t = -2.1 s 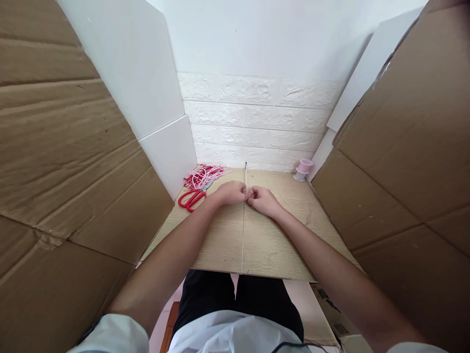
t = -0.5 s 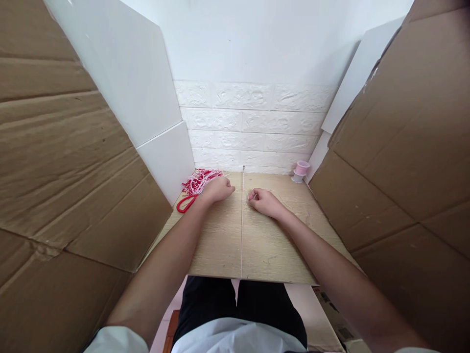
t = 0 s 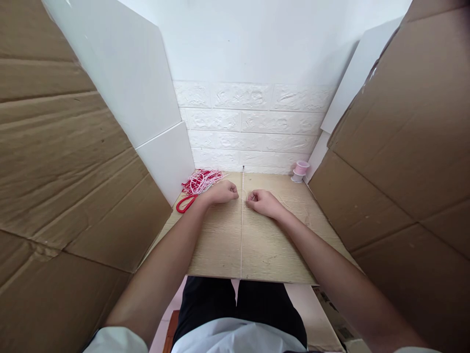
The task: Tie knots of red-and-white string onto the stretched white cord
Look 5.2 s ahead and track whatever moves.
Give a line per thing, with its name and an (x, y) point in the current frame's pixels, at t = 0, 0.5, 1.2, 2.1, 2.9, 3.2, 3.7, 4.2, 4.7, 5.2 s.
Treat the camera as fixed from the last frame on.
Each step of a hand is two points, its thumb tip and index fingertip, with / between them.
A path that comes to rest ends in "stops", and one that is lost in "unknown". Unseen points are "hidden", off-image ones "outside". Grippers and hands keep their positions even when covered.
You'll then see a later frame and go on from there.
left hand: (237, 197)/(236, 199) (239, 200)/(236, 199) (241, 204)/(241, 202) (242, 205)/(241, 203) (242, 204)/(241, 203) (242, 207)/(243, 204) (244, 209)/(243, 207) (244, 209)/(244, 206) (245, 207)/(240, 207) (240, 199)/(238, 201)

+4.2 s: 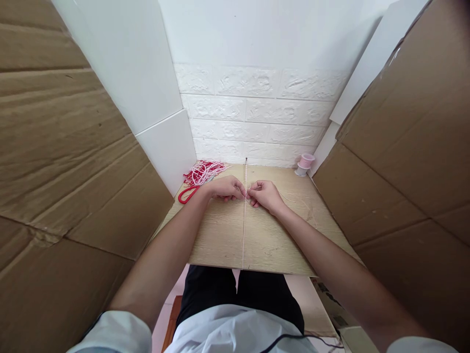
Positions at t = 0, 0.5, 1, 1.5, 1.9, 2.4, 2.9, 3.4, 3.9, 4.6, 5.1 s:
thin pale pink string: (246, 196) (245, 192) (245, 190) (245, 191) (245, 189) (245, 193) (246, 192) (245, 190) (244, 187) (240, 183) (241, 184)
left hand: (246, 201)/(245, 198) (246, 199)/(242, 199) (242, 191)/(240, 193) (242, 189)/(239, 193) (241, 188)/(240, 189) (246, 197)/(245, 195) (246, 195)/(242, 195) (241, 191)/(239, 191) (231, 177)/(229, 176) (192, 149)/(196, 145) (208, 148)/(219, 158)

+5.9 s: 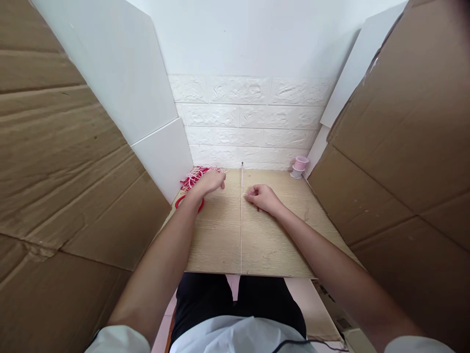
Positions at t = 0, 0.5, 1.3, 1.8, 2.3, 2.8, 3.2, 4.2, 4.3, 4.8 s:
left hand: (224, 180)/(224, 187) (230, 184)/(227, 194) (233, 200)/(232, 197) (236, 202)/(234, 199) (236, 203)/(234, 202) (237, 200)/(236, 201) (234, 198)/(233, 201) (238, 194)/(237, 198) stops

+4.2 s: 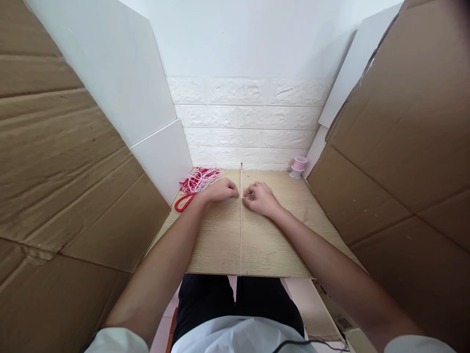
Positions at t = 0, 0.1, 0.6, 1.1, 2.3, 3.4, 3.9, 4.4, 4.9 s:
thin pale pink string: (241, 197) (241, 197) (242, 194) (242, 192) (242, 192) (243, 188) stops
right hand: (246, 199)/(245, 197) (245, 199)/(244, 199) (249, 196)/(249, 199) (252, 196)/(252, 198) (248, 194)/(248, 196) (251, 192)/(249, 188) (245, 192)/(243, 190) stops

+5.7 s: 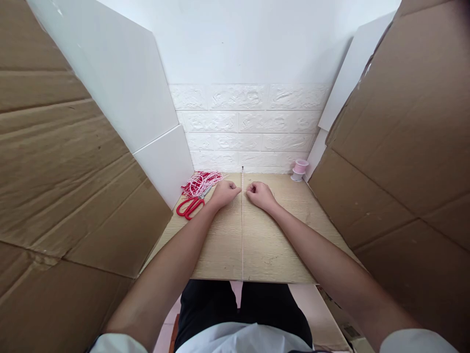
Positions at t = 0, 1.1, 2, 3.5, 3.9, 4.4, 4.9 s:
left hand: (240, 190)/(236, 195) (234, 190)/(237, 187) (239, 193)/(242, 191) (237, 181)/(230, 195) (236, 183)/(224, 192) stops
right hand: (250, 193)/(249, 195) (252, 186)/(249, 186) (241, 191)/(247, 196) (262, 181)/(261, 181) (272, 176)/(268, 177) (269, 200)/(264, 196) (276, 195)/(278, 197)

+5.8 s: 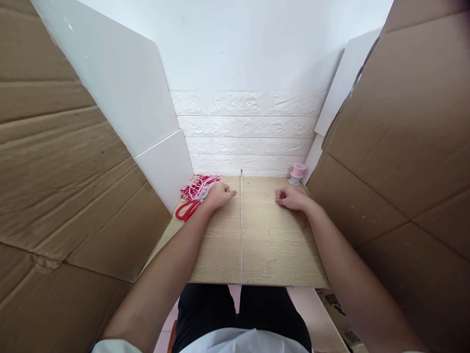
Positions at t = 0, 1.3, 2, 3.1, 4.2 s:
thin pale pink string: (250, 194) (243, 200) (243, 204) (241, 195) (238, 194)
left hand: (236, 192)/(226, 198) (238, 199)/(237, 199) (241, 206)/(240, 206) (226, 174)/(226, 177) (198, 161)/(200, 165)
right hand: (280, 202)/(280, 203) (252, 203)/(253, 205) stops

